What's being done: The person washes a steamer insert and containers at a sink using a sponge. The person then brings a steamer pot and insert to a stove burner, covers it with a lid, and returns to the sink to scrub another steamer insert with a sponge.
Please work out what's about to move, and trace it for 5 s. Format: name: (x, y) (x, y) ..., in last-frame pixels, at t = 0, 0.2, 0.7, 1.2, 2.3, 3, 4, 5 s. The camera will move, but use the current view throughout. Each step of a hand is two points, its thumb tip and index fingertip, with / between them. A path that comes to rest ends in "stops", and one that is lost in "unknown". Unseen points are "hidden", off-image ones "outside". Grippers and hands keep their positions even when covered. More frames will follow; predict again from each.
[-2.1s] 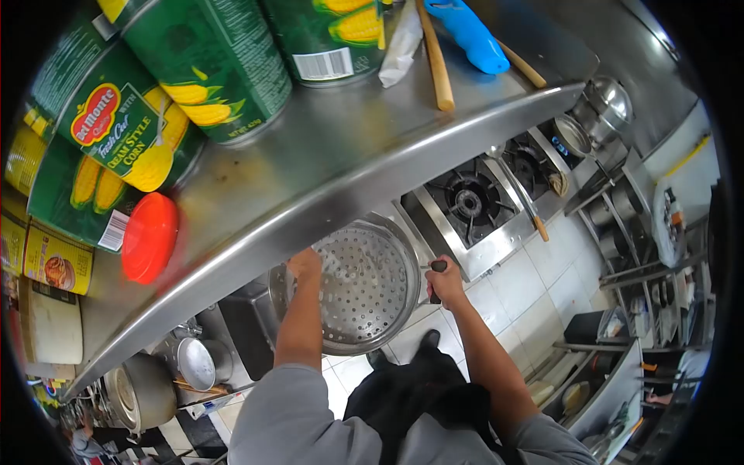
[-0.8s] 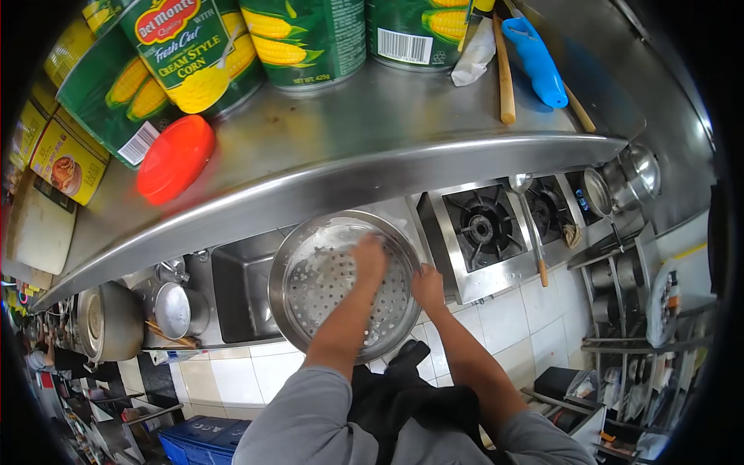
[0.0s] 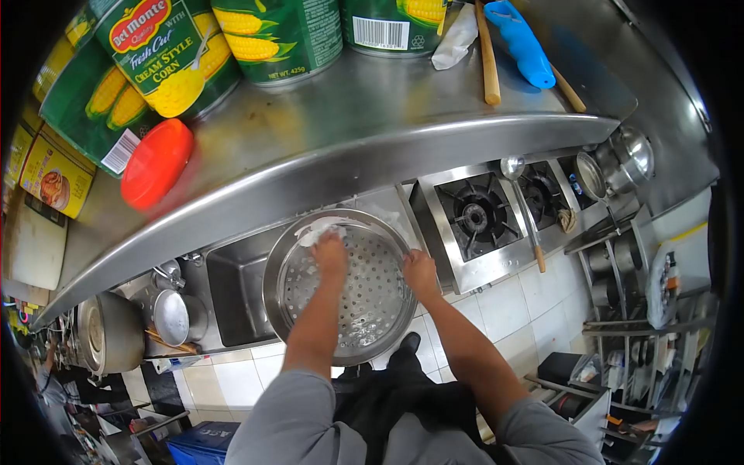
perforated steel steamer insert: (341, 286) (341, 278) (343, 281) (335, 283) (340, 271) (344, 280) (350, 257) (355, 256)
soapy pale sponge: (320, 232) (372, 235) (394, 259) (372, 236) (393, 256) hidden (288, 267) (187, 310)
left hand: (344, 237)/(342, 230) (370, 239)/(369, 236) (390, 267)/(395, 256) (369, 234)/(369, 229) (397, 260)/(400, 253) (366, 230)/(363, 226) (278, 263)/(274, 267) (192, 316)/(180, 297)
right hand: (405, 253)/(411, 257) (410, 270)/(413, 272) (408, 218)/(425, 200) (411, 237)/(412, 234) (422, 278)/(425, 276) (423, 289)/(425, 287) (432, 259)/(435, 257) (228, 303)/(222, 291)

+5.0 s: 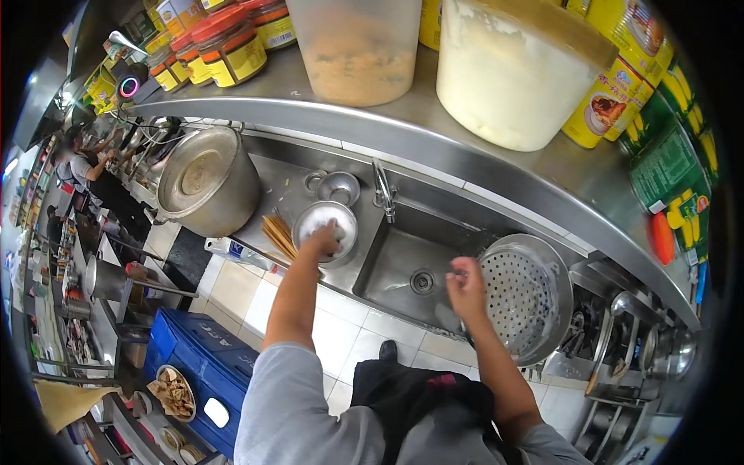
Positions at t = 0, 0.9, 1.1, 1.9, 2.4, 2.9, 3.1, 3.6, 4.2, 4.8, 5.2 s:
perforated steel steamer insert: (520, 299) (520, 299) (520, 299) (520, 299) (520, 299) (520, 299) (520, 299) (520, 299) (498, 307) (483, 314) (484, 314)
soapy pale sponge: (334, 232) (313, 213) (318, 219) (304, 208) (407, 251) (485, 284) (516, 298) (525, 333) (546, 355) (546, 275) (546, 291)
dark scouring pad: hidden (328, 231) (332, 239) (340, 223) (416, 252) (471, 283) (497, 297) (503, 331) hidden hidden hidden
left hand: (336, 243)/(333, 216) (323, 220)/(312, 202) (324, 229)/(315, 211) (320, 216)/(313, 199) (418, 254)/(402, 237) (487, 300)/(485, 281) (526, 313)/(527, 294) (532, 338)/(531, 326) (538, 362)/(553, 352) (540, 292)/(551, 284) (539, 306)/(548, 301)
right hand: (452, 275)/(457, 262) (356, 252)/(360, 246) (333, 241)/(339, 235) (339, 218)/(340, 213) (422, 259)/(417, 258) (505, 280)/(500, 267) (533, 277)/(522, 266) (551, 315)/(548, 312) (577, 311)/(575, 311) (568, 295)/(563, 296) (569, 294)/(564, 294)

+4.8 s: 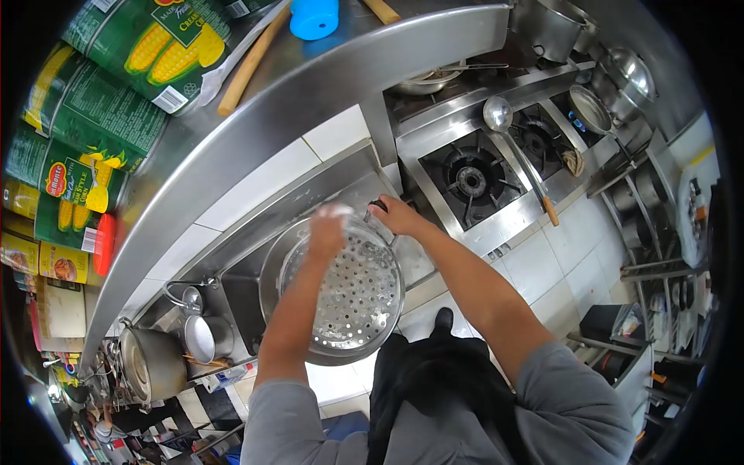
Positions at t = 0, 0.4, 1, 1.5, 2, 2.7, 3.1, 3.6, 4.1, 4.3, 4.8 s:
perforated steel steamer insert: (335, 289) (333, 289) (330, 289) (329, 292) (334, 286) (335, 290) (348, 287) (343, 292) (349, 287) stops
soapy pale sponge: (332, 214) (350, 225) (308, 214) (338, 217) (333, 210) (272, 244) (291, 239) (303, 234) (332, 211) (296, 220) (290, 226)
left hand: (345, 232)/(348, 214) (358, 242)/(363, 229) (325, 225)/(325, 207) (331, 230)/(337, 214) (326, 223)/(329, 206) (289, 245)/(281, 228) (308, 233)/(302, 215) (317, 230)/(315, 213) (332, 222)/(333, 206) (314, 224)/(314, 211) (303, 227)/(301, 217)
right hand: (369, 206)/(378, 204) (368, 204)/(377, 203) (375, 213)/(385, 212) (386, 235)/(390, 234) (403, 246)/(403, 238) (408, 258)/(416, 250) (391, 238)/(395, 232) (382, 234)/(385, 233) (380, 225)/(382, 223) (385, 229)/(385, 224) (390, 229)/(388, 225)

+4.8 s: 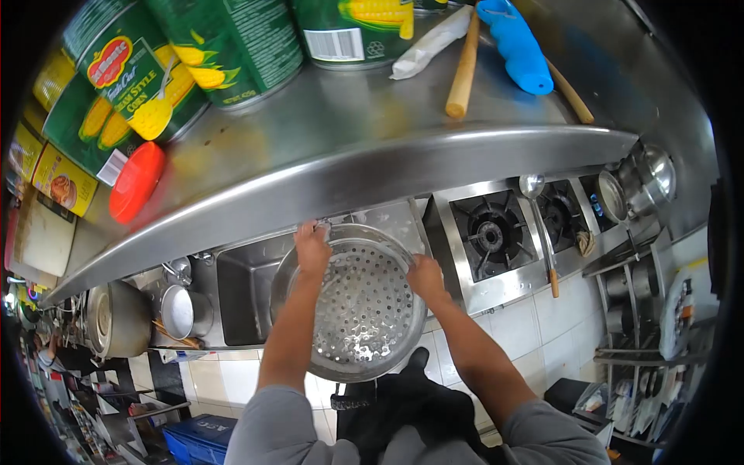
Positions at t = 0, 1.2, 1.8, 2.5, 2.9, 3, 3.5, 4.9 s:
perforated steel steamer insert: (350, 302) (354, 296) (353, 298) (350, 295) (351, 294) (352, 294) (370, 300) (347, 294)
soapy pale sponge: (316, 229) (382, 227) (358, 219) (321, 223) (316, 233) (346, 223) (373, 226) (363, 224)
left hand: (329, 234)/(330, 224) (388, 238)/(398, 227) (353, 231)/(364, 218) (331, 234)/(333, 217) (325, 231)/(326, 215) (342, 225)/(348, 211) (363, 234)/(370, 218) (352, 228)/(359, 211)
right hand: (414, 262)/(413, 258) (417, 257)/(414, 248) (418, 264)/(417, 258) (423, 276)/(424, 274) (426, 276)/(426, 270) (426, 277)/(427, 270) (414, 217)/(419, 195) (435, 264)/(438, 253)

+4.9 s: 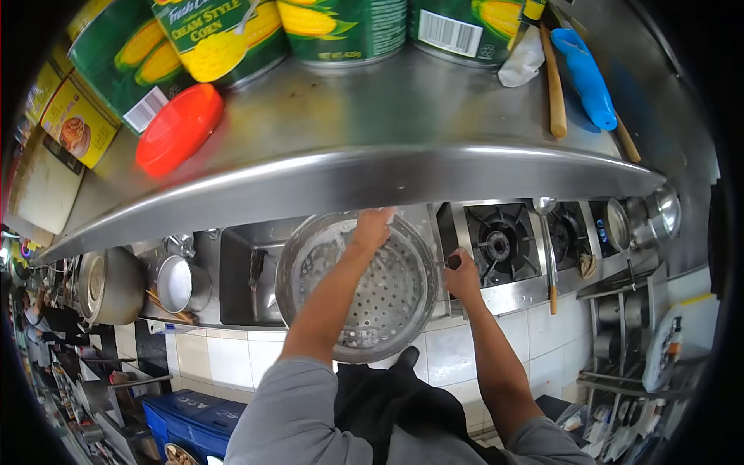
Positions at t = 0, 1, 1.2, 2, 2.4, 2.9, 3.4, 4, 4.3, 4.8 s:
perforated steel steamer insert: (358, 285) (354, 286) (354, 283) (364, 292) (362, 287) (368, 277) (348, 269) (352, 267) (351, 266) (351, 273)
soapy pale sponge: (381, 216) (366, 215) (354, 225) (300, 268) (273, 290) (319, 295) (397, 321) (416, 272) (403, 227) (414, 241)
left hand: (370, 218)/(379, 202) (366, 223)/(372, 204) (347, 218)/(353, 206) (329, 222)/(325, 210) (281, 282)/(275, 277) (326, 307)/(330, 297) (397, 326)/(399, 317) (422, 263)/(420, 256) (413, 230)/(408, 223) (415, 232)/(407, 227)
right hand: (449, 266)/(453, 255) (427, 248)/(432, 243) (417, 233)/(420, 229) (428, 250)/(429, 245) (428, 244)/(432, 242) (450, 309)/(448, 317) (447, 276)/(447, 296) (439, 263)/(448, 255) stops

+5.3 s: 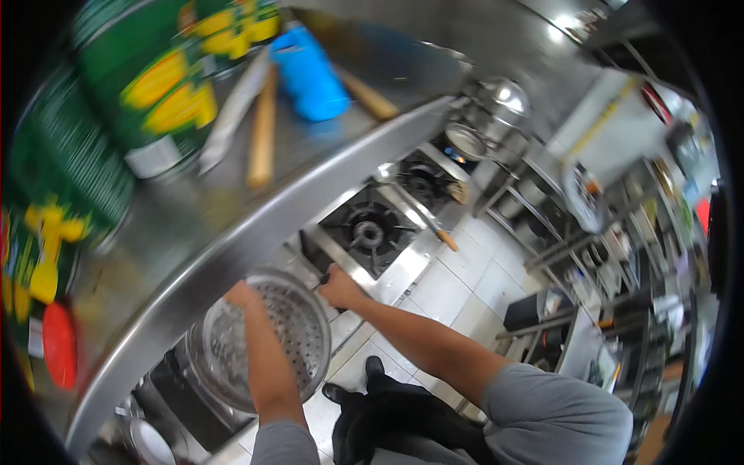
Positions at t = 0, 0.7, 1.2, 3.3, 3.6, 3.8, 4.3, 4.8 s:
perforated steel steamer insert: (259, 341) (274, 362) (281, 368) hidden hidden (271, 333) (263, 335) (265, 343)
left hand: (246, 269)/(241, 267) (279, 279)/(265, 274) (287, 286)/(279, 278) unknown

